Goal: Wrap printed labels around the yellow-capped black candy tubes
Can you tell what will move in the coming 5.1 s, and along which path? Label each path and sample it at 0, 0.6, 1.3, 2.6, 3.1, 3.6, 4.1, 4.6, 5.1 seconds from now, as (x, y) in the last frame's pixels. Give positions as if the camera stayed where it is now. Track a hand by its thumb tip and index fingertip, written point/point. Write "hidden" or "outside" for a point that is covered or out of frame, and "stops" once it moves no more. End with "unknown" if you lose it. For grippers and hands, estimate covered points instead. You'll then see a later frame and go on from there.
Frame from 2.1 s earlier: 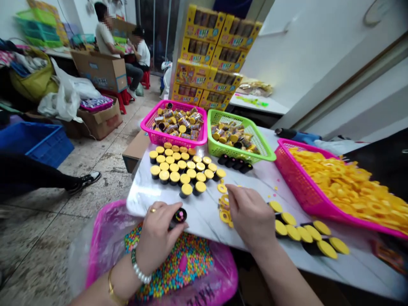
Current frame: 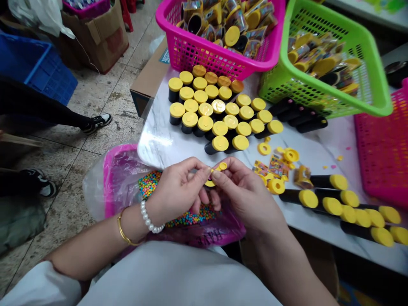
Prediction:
black candy tube: hidden (204, 178) (192, 157) (199, 140) stops
yellow flip cap: (214, 175) (209, 178) (199, 154) (204, 136) stops
yellow flip cap: hidden hidden hidden (256, 181) (230, 202) (212, 180) stops
left hand: (213, 166)/(211, 176) (212, 185)/(214, 168) (198, 163)/(199, 152) (205, 179)/(212, 158) (208, 184)/(210, 166) (210, 184)/(210, 173) (211, 184)/(209, 173) (211, 183)/(209, 174) (215, 171)/(213, 173)
right hand: (208, 167)/(215, 175) (221, 168)/(214, 172) (290, 130)/(277, 142) (235, 199)/(253, 180) (231, 202)/(218, 195) (213, 177)/(217, 175) (213, 175)/(216, 173) stops

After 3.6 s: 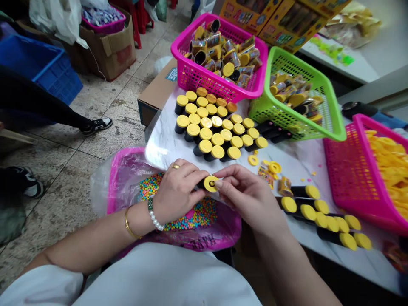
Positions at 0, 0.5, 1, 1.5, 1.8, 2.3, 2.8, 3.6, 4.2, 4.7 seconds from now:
black candy tube: (203, 184) (204, 183) (204, 184) (204, 184) (204, 183) (205, 182) (191, 180) (189, 153) stops
black candy tube: hidden hidden hidden hidden hidden hidden hidden (286, 132) (209, 186) (205, 184)
yellow flip cap: (211, 184) (212, 182) (212, 183) (212, 183) (211, 182) (210, 180) (197, 175) (194, 148) stops
left hand: (209, 188)/(209, 178) (210, 188)/(208, 178) (210, 187)/(208, 179) (214, 176)/(212, 178) (215, 195)/(213, 175) (210, 190)/(208, 179) (195, 181)/(197, 170) (185, 157)/(183, 144) (205, 190)/(216, 182) (203, 187)/(212, 180)
right hand: (214, 180)/(216, 179) (214, 177)/(215, 178) (213, 178)/(215, 178) (215, 178)/(216, 180) (216, 182)/(222, 181) (206, 181)/(215, 177) (236, 208)/(232, 206) (288, 136)/(290, 136) (222, 197)/(222, 179) (241, 201)/(238, 182)

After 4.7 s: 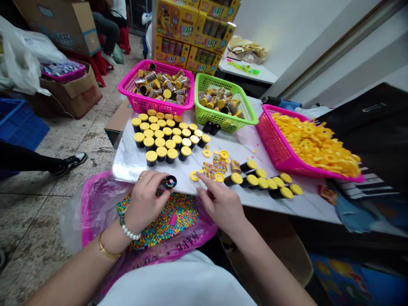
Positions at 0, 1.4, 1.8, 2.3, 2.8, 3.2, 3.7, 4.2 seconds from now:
black candy tube: (169, 183) (170, 184) (171, 184) (171, 184) (169, 185) (167, 174) (166, 171) (166, 171)
yellow flip cap: (194, 176) (173, 181) (174, 181) (174, 181) (171, 181) (169, 169) stops
yellow flip cap: hidden hidden hidden hidden hidden (222, 153) (223, 152) (234, 127)
left hand: (168, 186)/(171, 177) (173, 187)/(173, 181) (174, 175)/(174, 184) (176, 189)/(176, 177) (176, 187)/(178, 181) (168, 186)/(164, 183) (176, 192)/(178, 186) (174, 194)/(177, 186)
right hand: (201, 187)/(196, 174) (166, 180)/(177, 177) (169, 178)/(180, 175) (181, 173)/(181, 174) (164, 181)/(178, 178) (158, 178)/(176, 171) (222, 155)/(223, 151) (221, 131)/(223, 132)

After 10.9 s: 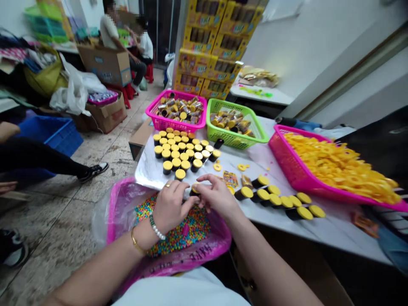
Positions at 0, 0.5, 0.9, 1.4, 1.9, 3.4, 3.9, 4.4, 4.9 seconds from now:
black candy tube: (194, 192) (191, 180) stops
black candy tube: (219, 144) (219, 144) (218, 142) (202, 201) (199, 193) hidden (194, 195) (194, 200) (169, 190)
yellow flip cap: (196, 188) (194, 176) stops
yellow flip cap: (230, 189) (230, 189) (230, 189) (230, 189) hidden (205, 192) (200, 194) (200, 197) (172, 186)
left hand: (195, 195)/(190, 188) (186, 188)/(188, 184) (186, 189)/(186, 189) (204, 210)/(202, 191) (199, 197)/(200, 189) (202, 191)/(201, 192) (203, 198)/(203, 187) (200, 203)/(201, 197) (180, 195)/(179, 189)
right hand: (191, 182)/(197, 179) (199, 170)/(198, 170) (220, 145)/(217, 138) (207, 205)/(201, 193) (214, 202)/(222, 184) (199, 185)/(204, 191) (199, 185)/(200, 189) (196, 195)/(202, 192) (227, 216)/(225, 220)

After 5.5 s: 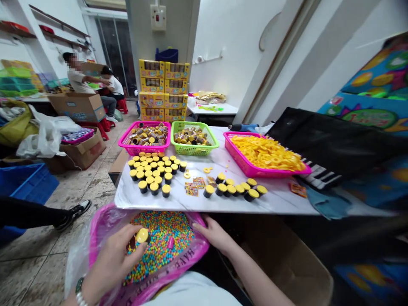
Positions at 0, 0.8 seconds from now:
black candy tube: (140, 240) (187, 197)
yellow flip cap: (142, 235) (189, 194)
left hand: (143, 240)/(146, 233) (189, 201)/(186, 200)
right hand: (193, 225)/(192, 219) (197, 208)/(198, 196)

